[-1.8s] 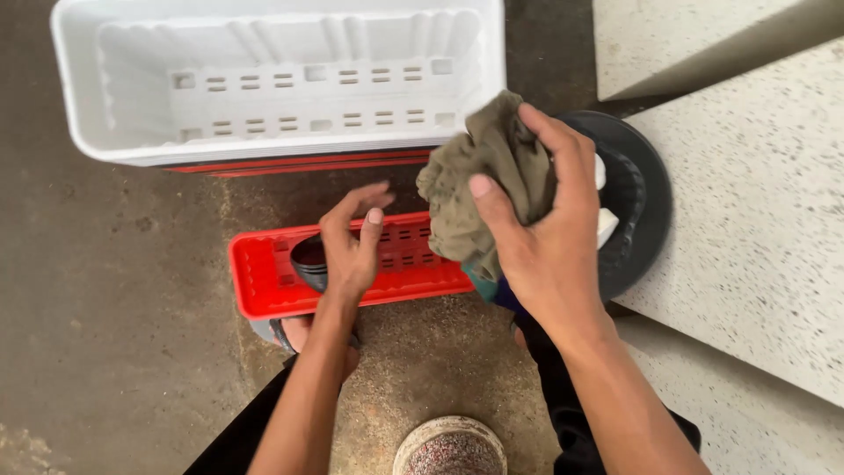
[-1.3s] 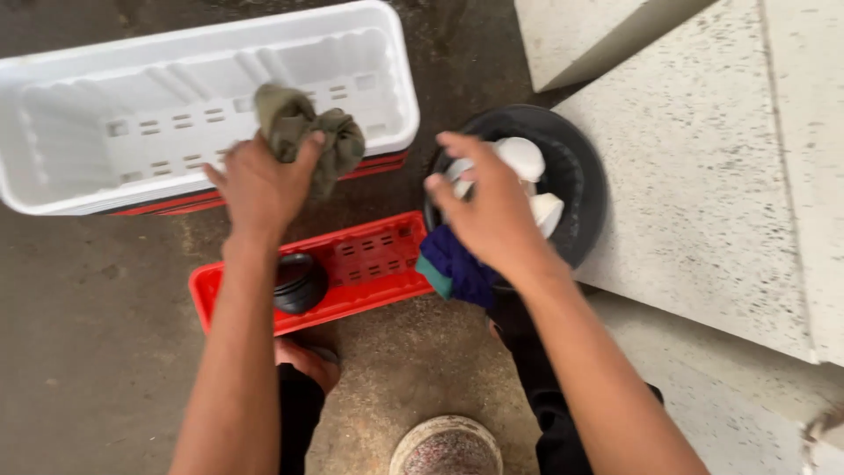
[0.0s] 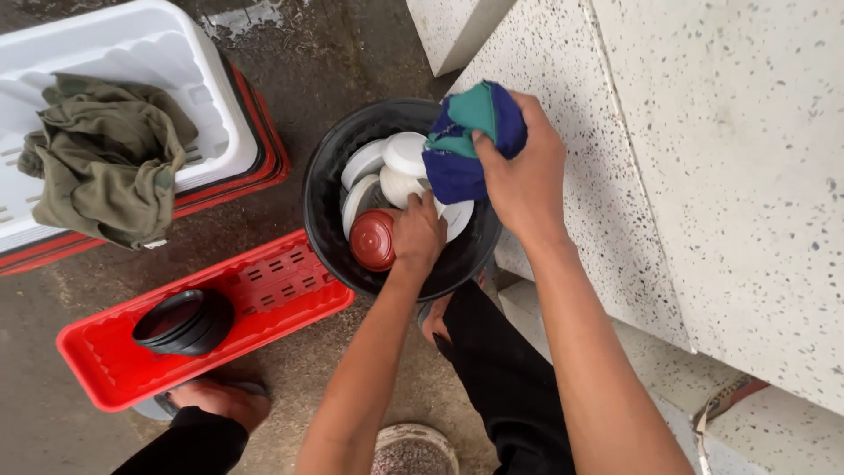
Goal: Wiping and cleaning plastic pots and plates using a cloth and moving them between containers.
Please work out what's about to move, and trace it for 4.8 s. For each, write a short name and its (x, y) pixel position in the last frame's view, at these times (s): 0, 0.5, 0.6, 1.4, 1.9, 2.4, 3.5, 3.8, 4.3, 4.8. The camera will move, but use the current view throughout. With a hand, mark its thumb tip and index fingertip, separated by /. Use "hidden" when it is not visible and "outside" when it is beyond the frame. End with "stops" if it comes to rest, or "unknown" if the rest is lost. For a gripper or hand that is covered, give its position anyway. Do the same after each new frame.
blue and teal cloth: (471, 139) (471, 156) (469, 156) (454, 151) (474, 143) (463, 154) (464, 156) (474, 156) (452, 161) (461, 160)
large white plastic plate: (361, 205) (361, 205) (361, 205) (361, 205) (361, 205) hidden (356, 189) (355, 179) (382, 176) (383, 177)
stack of small white saucers: (454, 215) (366, 214) (365, 228) (440, 224) stops
left hand: (440, 220)/(429, 199) (343, 202)/(331, 172) (349, 207)/(337, 176) (408, 265)/(384, 204) (429, 224)/(424, 219) (377, 173)/(366, 150) (353, 185)/(349, 182) (314, 183)/(308, 155) (343, 161)/(348, 145) (335, 164)/(340, 144)
right hand: (479, 130)/(489, 100) (476, 145)/(482, 113) (473, 143)/(480, 111) (455, 148)/(462, 111) (479, 138)/(487, 101) (464, 152)/(468, 115) (460, 158)/(465, 117) (473, 159)/(477, 117) (451, 162)/(451, 120) (460, 159)/(462, 121)

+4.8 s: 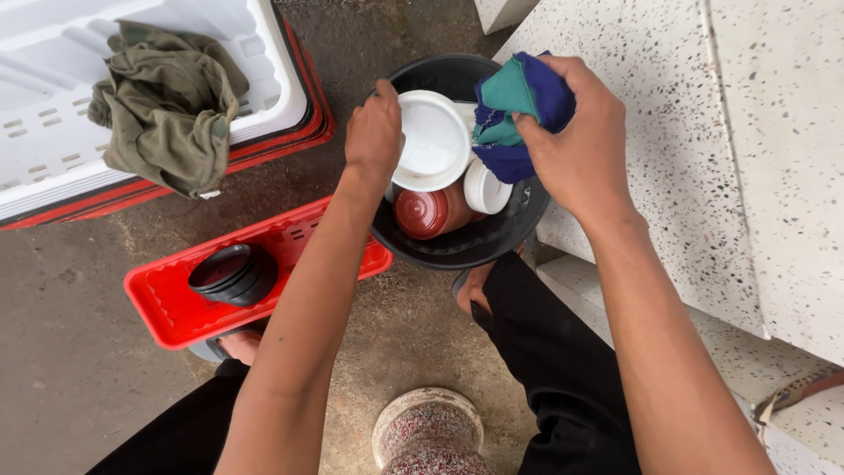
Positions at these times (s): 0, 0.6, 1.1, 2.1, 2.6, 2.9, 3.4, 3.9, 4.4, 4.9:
blue and teal cloth: (520, 115) (521, 136) (507, 132) (577, 130) (507, 157) (405, 151) (418, 153) (436, 183) (421, 206) (503, 153)
large white plastic plate: (427, 140) (431, 150) (434, 146) (408, 98) (431, 99) (446, 121) (421, 149) (437, 179) (377, 100) (407, 95)
left hand: (380, 125)/(386, 103) (398, 122)/(406, 104) (414, 116)/(403, 108) (355, 164)/(352, 123) (412, 174)/(415, 126) (401, 223)/(405, 140) (390, 222)/(402, 150) (412, 230)/(400, 150) (358, 184)/(307, 102) (354, 171)/(335, 106)
right hand: (519, 114)/(525, 71) (525, 133)/(530, 91) (515, 125)/(517, 85) (587, 130)/(674, 74) (495, 175)/(592, 108) (429, 189)/(404, 146) (414, 171)/(413, 110) (448, 158)/(425, 109) (402, 165)/(406, 149) (461, 114)/(480, 121)

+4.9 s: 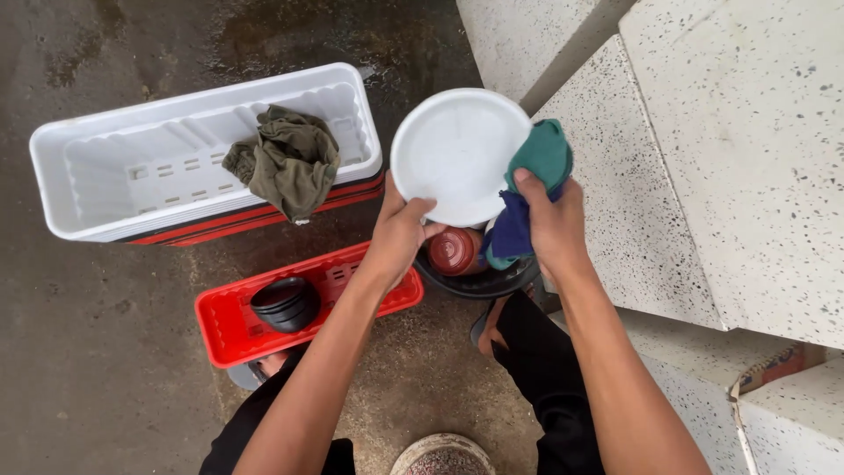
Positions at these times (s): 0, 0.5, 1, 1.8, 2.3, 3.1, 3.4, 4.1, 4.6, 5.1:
olive green cloth: (285, 161) (285, 161) (285, 161) (285, 161) (285, 161) (285, 161) (297, 150) (430, 138) (477, 202) (466, 210)
blue and teal cloth: (530, 189) (437, 264) (504, 192) (500, 217) (456, 228) (440, 239) stops
large white plastic plate: (462, 156) (454, 185) (453, 156) (409, 152) (377, 224) (229, 197) (224, 199) (253, 189) (380, 226) (389, 277)
left hand: (432, 197)/(416, 160) (420, 155)/(454, 137) (413, 168)/(460, 125) (341, 134)/(404, 107) (325, 214)/(349, 210) (160, 203)/(201, 197) (154, 202)/(197, 199) (183, 173)/(219, 181) (392, 237)/(384, 166) (397, 218)/(374, 271)
right hand: (505, 162)/(513, 171) (440, 287)/(472, 205) (514, 177)/(525, 155) (507, 209)/(496, 182) (468, 202)/(472, 177) (307, 166)/(333, 121) (258, 148)/(327, 112) (462, 121)/(462, 108) (523, 167)/(503, 140) (527, 153)/(530, 135)

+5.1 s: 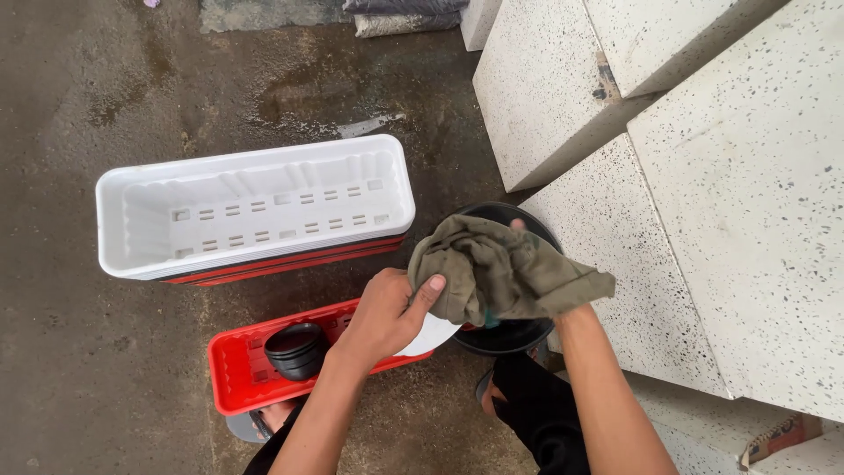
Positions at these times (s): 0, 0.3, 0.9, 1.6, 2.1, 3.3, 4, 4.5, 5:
olive green cloth: (494, 270) (446, 272) (444, 272) (430, 251) (443, 262) (419, 273) (413, 272) (451, 251) (458, 257)
large white plastic plate: (425, 330) (432, 322) (397, 326) (434, 336) (418, 335) (405, 280) (397, 276) (420, 261) (419, 268)
left hand: (435, 275)/(410, 323) (456, 289)/(416, 320) (442, 289)/(411, 289) (436, 290)/(436, 292) (446, 276)/(457, 259) (359, 239)/(419, 257) (354, 246)/(399, 262) (408, 259)/(413, 264) (425, 272)/(416, 274)
right hand: (546, 223)/(546, 206) (500, 260)/(491, 219) (473, 253)/(463, 261) (472, 260)/(449, 237) (428, 312)/(472, 207) (421, 298)/(393, 274) (401, 296)/(390, 279) (453, 245)/(442, 226) (453, 241)/(447, 227)

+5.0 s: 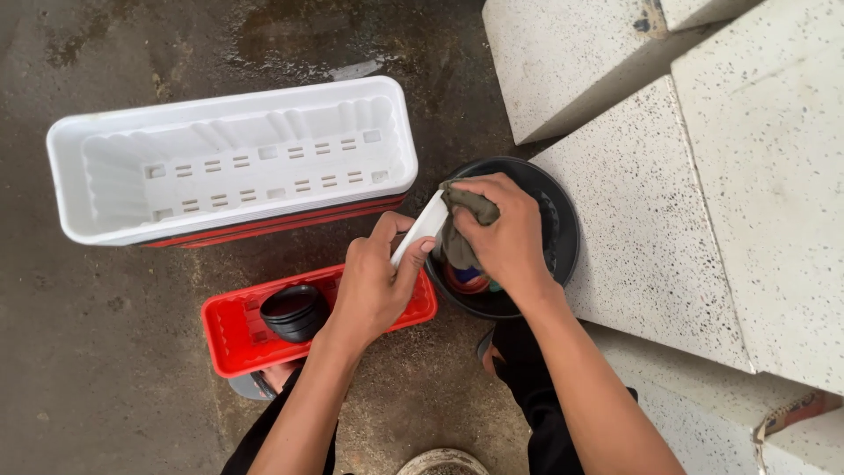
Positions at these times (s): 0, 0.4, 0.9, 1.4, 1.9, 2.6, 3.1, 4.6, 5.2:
olive green cloth: (467, 224) (481, 233) (469, 221) (439, 244) (479, 237) (483, 235) (459, 244) (453, 256) (502, 230)
large white plastic plate: (422, 235) (424, 248) (423, 227) (412, 228) (422, 236) (427, 242) (422, 255) (435, 236) (466, 247)
left hand: (429, 240)/(419, 241) (423, 274)/(429, 197) (421, 267)/(431, 190) (404, 268)/(422, 194) (426, 293)/(435, 216) (436, 276)/(430, 208) (445, 269)/(460, 220) (450, 278)/(469, 245) (466, 316)/(436, 212)
right hand: (460, 204)/(453, 187) (474, 212)/(472, 194) (463, 203)/(459, 182) (417, 258)/(396, 237) (468, 195)/(456, 176) (467, 195)/(456, 185) (434, 252)/(433, 233) (423, 273)/(425, 260) (481, 202)/(483, 196)

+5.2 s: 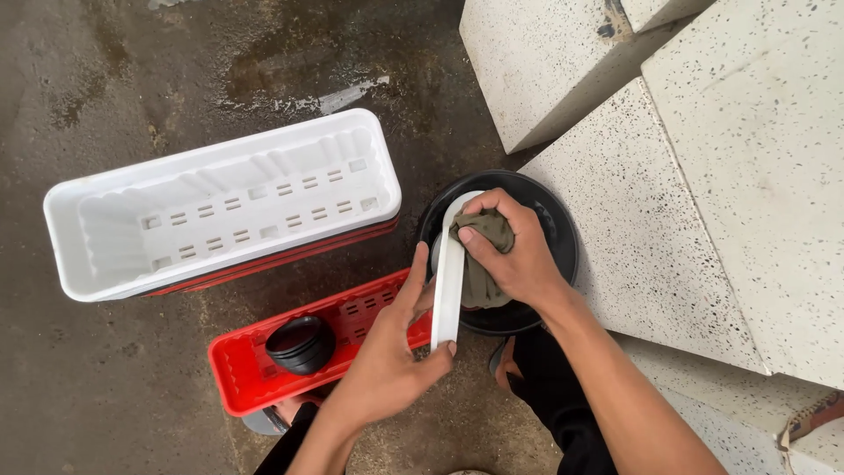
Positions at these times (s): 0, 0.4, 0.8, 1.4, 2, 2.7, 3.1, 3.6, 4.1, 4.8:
olive green cloth: (485, 253) (438, 282) (459, 276) (454, 267) (475, 276) (443, 279) (489, 274) (451, 270) (470, 273) (496, 265)
large white plastic plate: (450, 274) (405, 279) (415, 293) (406, 290) (422, 309) (407, 292) (425, 284) (408, 282) (421, 276) (430, 273)
left hand: (456, 346)/(418, 242) (431, 314)/(441, 293) (412, 347)/(419, 337) (407, 342)/(407, 336) (431, 342)/(446, 298) (417, 313)/(423, 291) (423, 322)/(435, 288) (409, 308)/(424, 271) (424, 306)/(432, 273) (433, 324)/(438, 317)
right hand: (460, 228)/(463, 222) (415, 303)/(410, 281) (441, 242)/(430, 235) (443, 235)/(439, 226) (455, 249)/(459, 242) (414, 279)/(417, 265) (466, 239)/(465, 232) (430, 251)/(432, 242) (445, 255)/(452, 245) (483, 222)/(481, 213)

